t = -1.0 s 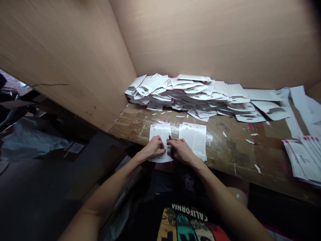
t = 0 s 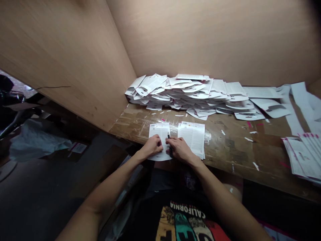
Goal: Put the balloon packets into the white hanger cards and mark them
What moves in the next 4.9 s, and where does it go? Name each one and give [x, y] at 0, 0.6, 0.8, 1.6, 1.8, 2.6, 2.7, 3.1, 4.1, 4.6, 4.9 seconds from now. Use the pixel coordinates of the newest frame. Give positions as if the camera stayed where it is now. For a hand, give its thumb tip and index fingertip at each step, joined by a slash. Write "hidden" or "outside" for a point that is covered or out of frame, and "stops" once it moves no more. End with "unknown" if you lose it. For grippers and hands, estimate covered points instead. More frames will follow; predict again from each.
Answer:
black pen: [170, 145] [169, 143] [168, 143] [166, 144] [162, 144] [212, 150] [211, 150] [213, 151] [206, 153] [234, 155] [229, 158]
white hanger card: [160, 141] [159, 141] [157, 143] [155, 139] [152, 137] [201, 138] [201, 138] [201, 138] [201, 138] hidden hidden
white hanger card: hidden hidden hidden hidden hidden hidden hidden [188, 129] [165, 126] [202, 141] [203, 140]
white hanger card: hidden hidden hidden hidden hidden hidden hidden [178, 126] [162, 131] stops
white hanger card: hidden hidden hidden hidden hidden hidden hidden [156, 108] [134, 120] stops
white hanger card: hidden hidden hidden hidden hidden hidden hidden [170, 112] [147, 124] stops
left hand: [162, 148]/[161, 148] [161, 148]/[162, 148] [144, 140]/[146, 141] [156, 154]/[160, 149] [151, 149]/[158, 144] [185, 98]/[194, 89] [184, 94]/[193, 89] [158, 127]/[167, 124] [159, 141]/[166, 135] [203, 153]/[207, 148] [203, 152]/[205, 148]
right hand: [167, 151]/[166, 145] [167, 151]/[166, 145] [167, 151]/[166, 145] [164, 149]/[162, 148] [162, 150]/[158, 146] [202, 150]/[204, 142] [203, 149]/[204, 142] [204, 150]/[205, 143] [198, 153]/[198, 145] [226, 148]/[221, 142] [220, 153]/[217, 155]

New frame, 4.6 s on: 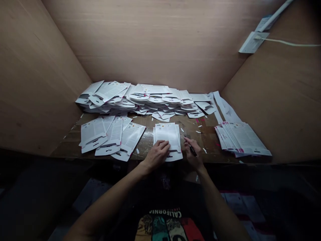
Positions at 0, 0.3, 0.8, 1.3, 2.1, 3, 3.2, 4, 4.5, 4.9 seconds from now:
black pen: [191, 148] [189, 151] [189, 151] [185, 150] [181, 150] [186, 144] [194, 144] [185, 146] [184, 146] [181, 148]
white hanger card: [130, 141] [130, 141] [130, 141] [130, 141] [130, 141] [155, 134] [168, 136] stops
left hand: [170, 153]/[172, 148] [170, 152]/[171, 148] [170, 152]/[171, 149] [174, 148]/[172, 148] [168, 153]/[166, 152] [152, 149]/[158, 138] [180, 157]/[178, 144] [173, 152]/[174, 140] [174, 142]/[173, 143] [165, 160]/[166, 158]
right hand: [185, 144]/[182, 140] [183, 149]/[181, 152] [182, 149]/[181, 153] [180, 148]/[176, 144] [175, 156]/[174, 147] [182, 142]/[181, 138] [190, 141]/[187, 137] [180, 145]/[178, 144] [181, 145]/[176, 140] [173, 156]/[174, 142]

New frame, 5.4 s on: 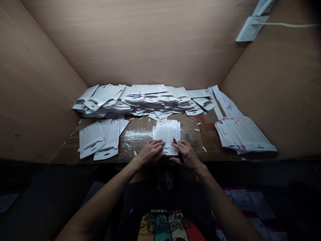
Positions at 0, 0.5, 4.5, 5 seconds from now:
black pen: [178, 150] [178, 147] [253, 139] [257, 162]
stack of white hanger cards: [167, 138] [166, 138] [242, 123] [238, 129]
white hanger card: [167, 137] [166, 134] [243, 121] [238, 128]
left hand: [165, 155]/[164, 151] [159, 136]/[153, 130] unknown
right hand: [171, 157]/[171, 146] [172, 146]/[174, 141] [249, 136]/[256, 140] [253, 155]/[259, 152]

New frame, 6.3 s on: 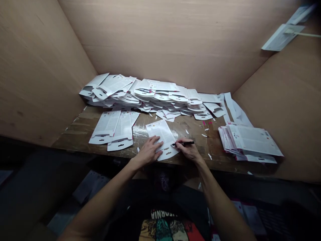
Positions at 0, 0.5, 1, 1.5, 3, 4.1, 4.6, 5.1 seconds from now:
black pen: [184, 143] [185, 141] [183, 142] [183, 141] [175, 154] [181, 155] stops
white hanger card: [162, 139] [164, 139] [164, 139] [165, 139] [161, 145] [170, 140] stops
white hanger card: [121, 131] [121, 131] [121, 131] [121, 131] [121, 131] [159, 145] stops
left hand: [162, 152]/[165, 144] [169, 147]/[168, 145] [169, 145]/[167, 147] [169, 144]/[167, 145] [154, 156]/[154, 145] [163, 162]/[165, 153] [166, 159]/[164, 153] [164, 152]/[163, 153]
right hand: [176, 143]/[175, 144] [179, 138]/[176, 136] [178, 140]/[175, 137] [178, 140]/[174, 138] [168, 154]/[168, 148] [173, 154]/[171, 156] [175, 150]/[170, 146] [173, 151]/[169, 148]

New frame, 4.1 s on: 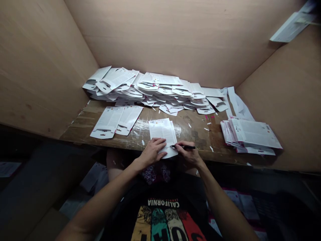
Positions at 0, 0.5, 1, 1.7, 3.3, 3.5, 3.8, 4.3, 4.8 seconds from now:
white hanger card: [128, 120] [128, 120] [128, 120] [128, 120] [163, 133] [164, 134] stops
left hand: [167, 153]/[168, 145] [169, 150]/[167, 146] [167, 145]/[167, 145] [158, 136]/[157, 140] [168, 150]/[169, 137] [169, 151]/[170, 140] [168, 149]/[169, 140] [172, 144]/[167, 140] [170, 140]/[170, 142]
right hand: [176, 146]/[174, 147] [178, 142]/[174, 138] [176, 143]/[172, 140] [177, 144]/[172, 141] [178, 141]/[176, 135] [180, 141]/[175, 140] [177, 141]/[174, 143] [179, 139]/[175, 135] [178, 140]/[174, 136]

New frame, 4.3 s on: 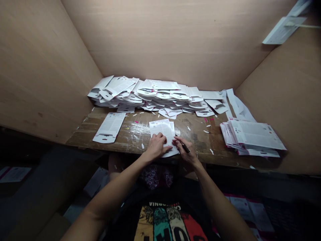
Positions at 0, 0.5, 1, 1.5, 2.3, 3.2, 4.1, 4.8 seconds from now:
black pen: [183, 145] [182, 146] [177, 148] [177, 147] [186, 145] [181, 146] [177, 145] [175, 142]
white hanger card: [110, 127] [110, 127] [110, 127] [110, 127] [133, 131] [163, 136] stops
left hand: [171, 147]/[166, 144] [169, 143]/[169, 145] [163, 165]/[160, 153] [164, 153]/[161, 151] [128, 148]/[135, 136] [165, 150]/[167, 144] [147, 131]/[149, 134] [161, 143]/[162, 142]
right hand: [177, 142]/[174, 138] [176, 143]/[172, 140] [170, 151]/[168, 144] [169, 149]/[168, 142] [181, 141]/[179, 136] [173, 145]/[170, 145] [172, 145]/[169, 139] [169, 142]/[169, 137]

